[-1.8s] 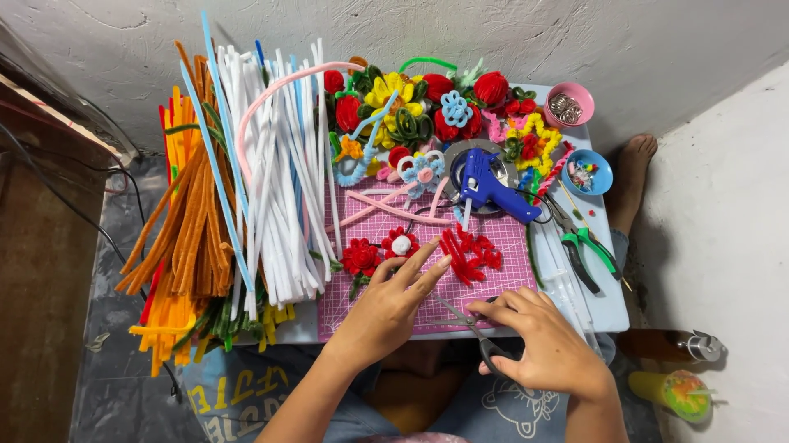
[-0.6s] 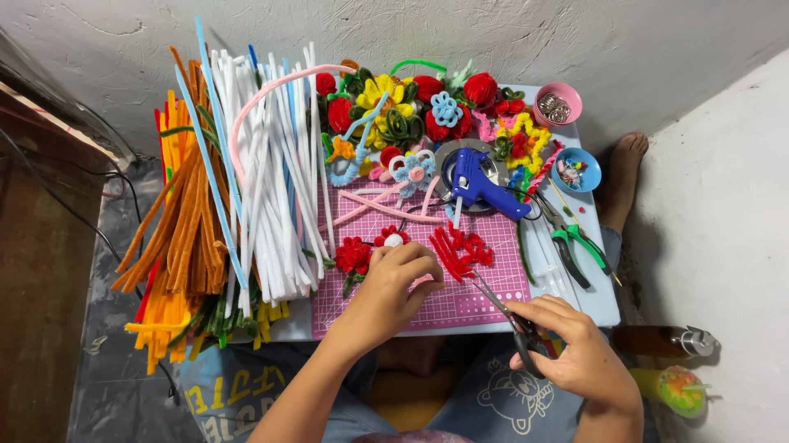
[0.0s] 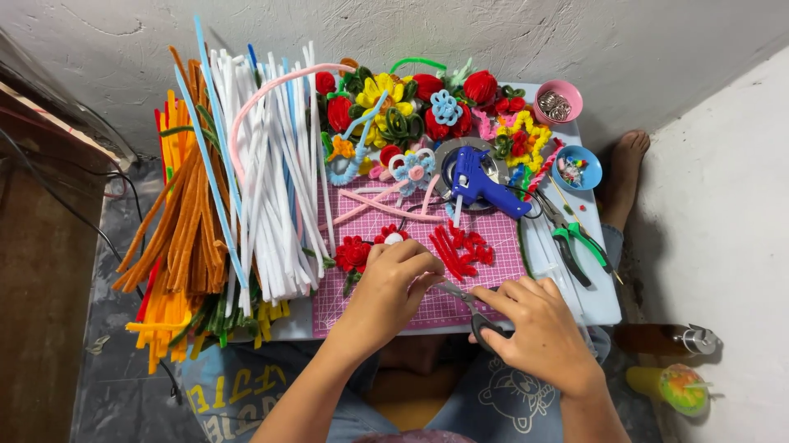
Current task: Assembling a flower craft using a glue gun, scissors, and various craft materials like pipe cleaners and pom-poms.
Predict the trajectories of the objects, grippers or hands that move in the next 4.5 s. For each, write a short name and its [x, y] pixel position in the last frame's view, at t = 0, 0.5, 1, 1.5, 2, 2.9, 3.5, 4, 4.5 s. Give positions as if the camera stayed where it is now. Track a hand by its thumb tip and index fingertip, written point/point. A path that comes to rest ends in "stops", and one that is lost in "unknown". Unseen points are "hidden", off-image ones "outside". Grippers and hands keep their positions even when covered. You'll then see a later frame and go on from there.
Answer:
black-handled scissors: [476, 311] [486, 320] [470, 306] [462, 298] [481, 307] [480, 311] [470, 306] [515, 323] [497, 319]
left hand: [437, 276]/[442, 277] [419, 260]/[423, 260] [419, 256]/[423, 256] [410, 250]/[414, 253] [395, 267]/[397, 262] [419, 258]/[431, 257] [417, 256]/[429, 252] [422, 293]/[424, 273] [423, 264]/[428, 263]
right hand: [483, 327]/[473, 288] [478, 355]/[480, 292] [468, 332]/[466, 280] [456, 326]/[461, 279] [479, 335]/[474, 293] [473, 339]/[476, 295] [459, 339]/[467, 284] [491, 351]/[497, 294] [484, 354]/[488, 297]

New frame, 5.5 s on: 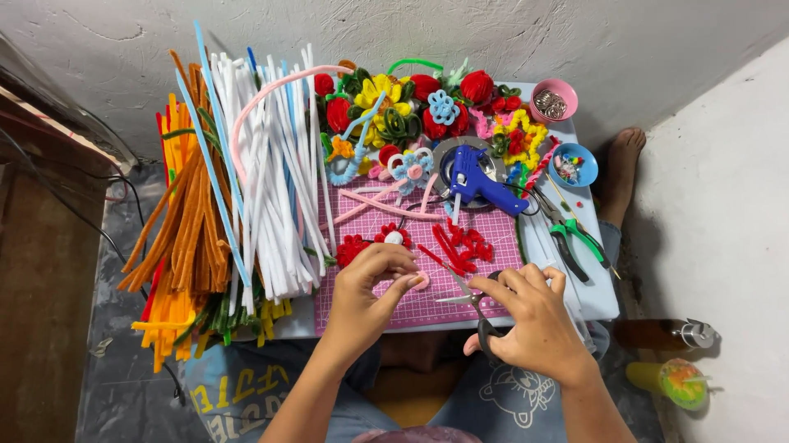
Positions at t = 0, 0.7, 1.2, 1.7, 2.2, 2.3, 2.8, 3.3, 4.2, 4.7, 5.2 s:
black-handled scissors: [478, 305] [502, 325] [614, 284] [593, 289] [556, 302] [526, 307] [466, 294] [533, 283] [559, 291] [497, 319] [452, 330]
left hand: [415, 273]/[417, 269] [454, 294]/[456, 297] [345, 301]/[348, 298] [449, 298]/[452, 262] [467, 227]/[480, 233] [461, 225]/[474, 235] [473, 229]/[485, 238] [387, 205]/[402, 206] [426, 202]/[415, 230] [377, 226]/[375, 259] [373, 264]/[374, 295]
right hand: [457, 350]/[470, 284] [501, 345]/[507, 309] [606, 314]/[621, 262] [579, 317]/[594, 276] [536, 341]/[545, 284] [513, 347]/[516, 289] [469, 316]/[465, 291] [512, 314]/[522, 267] [538, 325]/[552, 272] [497, 366]/[485, 324] [493, 337]/[437, 361]

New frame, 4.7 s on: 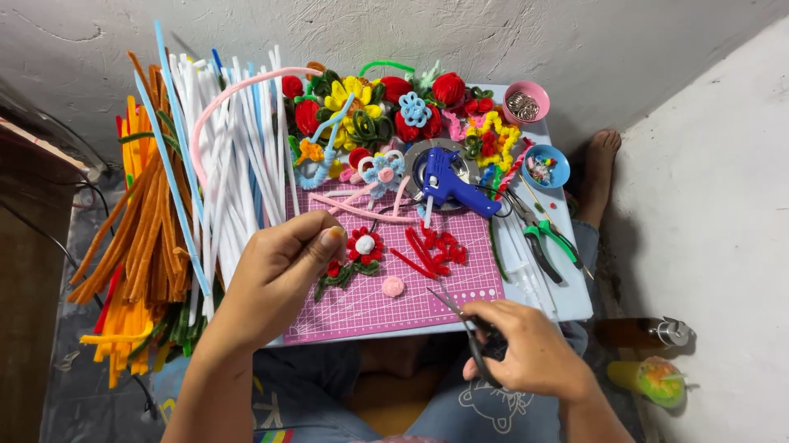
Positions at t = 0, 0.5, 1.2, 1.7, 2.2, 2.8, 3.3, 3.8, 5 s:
black-handled scissors: [470, 324] [425, 336] [411, 332] [407, 332] [399, 361] [418, 361] [413, 378] [446, 395] [535, 217]
left hand: [338, 232]/[338, 266] [334, 271]/[338, 302] [317, 288]/[322, 319] [315, 302]/[322, 330] [360, 326]/[380, 291] [359, 303]/[368, 317] [342, 303]/[354, 314] [357, 332]/[378, 314] [306, 337]/[296, 362]
right hand: [468, 372]/[459, 329] [466, 341]/[412, 368] [446, 332]/[393, 354] [426, 341]/[395, 351] [397, 406]/[396, 383] [448, 384]/[405, 391] [434, 419]/[394, 390] [450, 436]/[440, 393] [546, 238]/[557, 235]

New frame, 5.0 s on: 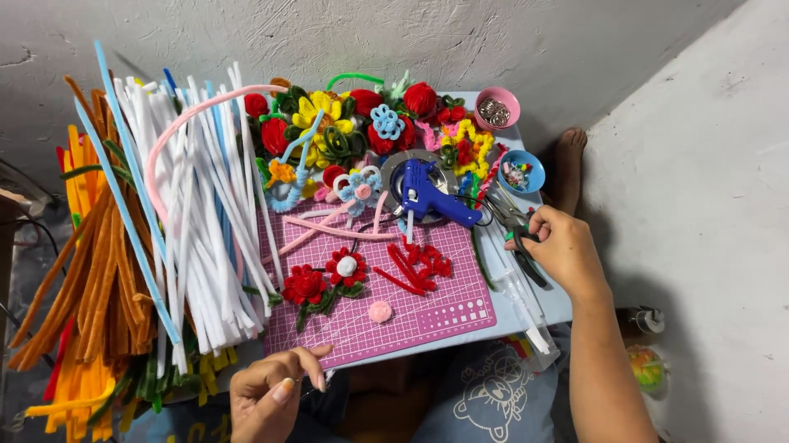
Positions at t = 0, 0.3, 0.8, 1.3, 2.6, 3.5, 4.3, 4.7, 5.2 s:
small red pipe cleaner petal: hidden hidden hidden hidden hidden hidden [457, 274] [395, 313] [387, 310]
left hand: [290, 380]/[281, 407] [317, 362]/[296, 390] [346, 372]/[317, 393] [367, 364]/[352, 332] [351, 364]/[350, 353] [365, 351]/[362, 352] [371, 356]/[369, 357] [362, 359]/[365, 360] [377, 350]/[377, 335]
right hand: [527, 243]/[538, 240] [521, 243]/[523, 245] [399, 338]/[387, 306] [437, 344]/[443, 347] [395, 334]/[393, 333] [477, 285]/[467, 273] [464, 279]/[460, 277] [403, 314]/[401, 317] [392, 308]/[392, 314]

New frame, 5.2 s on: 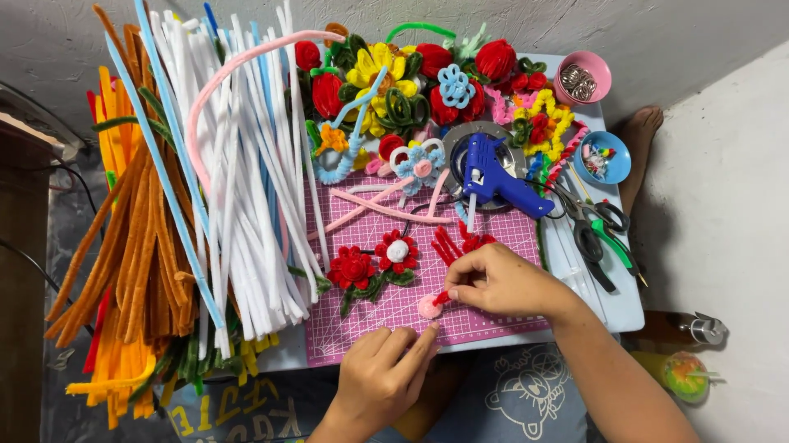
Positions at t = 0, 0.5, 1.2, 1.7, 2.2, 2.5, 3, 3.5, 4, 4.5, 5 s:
small red pipe cleaner petal: [441, 298] [438, 295] [434, 294] [431, 289] [427, 286] [426, 283] [425, 284] [429, 284] [438, 290] [437, 289] [433, 285]
left hand: [434, 344]/[436, 327] [435, 340]/[436, 320] [433, 308]/[408, 290] [422, 308]/[416, 292] [423, 307]/[416, 293] [422, 308]/[411, 290] [423, 307]/[413, 291] [423, 305]/[415, 294] stops
right hand: [448, 296]/[447, 302] [443, 290]/[450, 302] [440, 289]/[446, 299] [438, 281]/[446, 292] [451, 274]/[449, 285] [435, 272]/[440, 281] [429, 281]/[425, 279] [441, 281]/[427, 272] [448, 296]/[430, 280] [440, 295]/[433, 283] [501, 254]/[492, 243]

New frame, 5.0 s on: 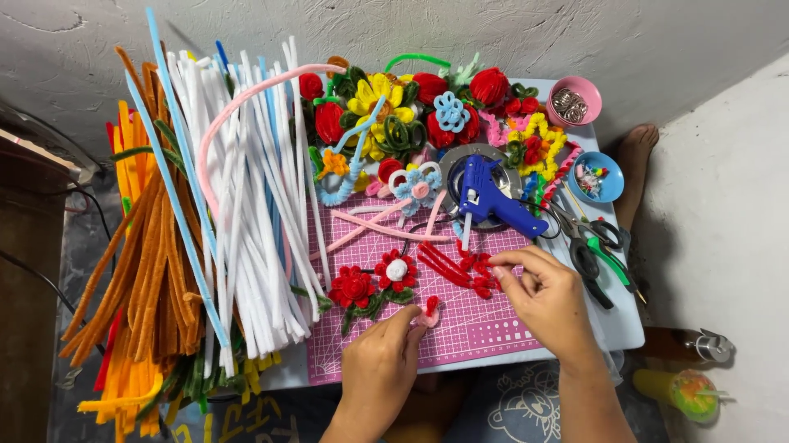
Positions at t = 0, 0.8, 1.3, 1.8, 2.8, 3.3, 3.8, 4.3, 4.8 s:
small red pipe cleaner petal: [483, 290] [481, 290] [454, 316] [448, 313] [436, 300] [439, 304] stops
right hand: [497, 273]/[489, 263] [486, 300]/[482, 283] [464, 316]/[453, 308] [457, 313]/[451, 306] [435, 289]/[421, 295] [433, 292]/[422, 299] [437, 293]/[429, 295] stops

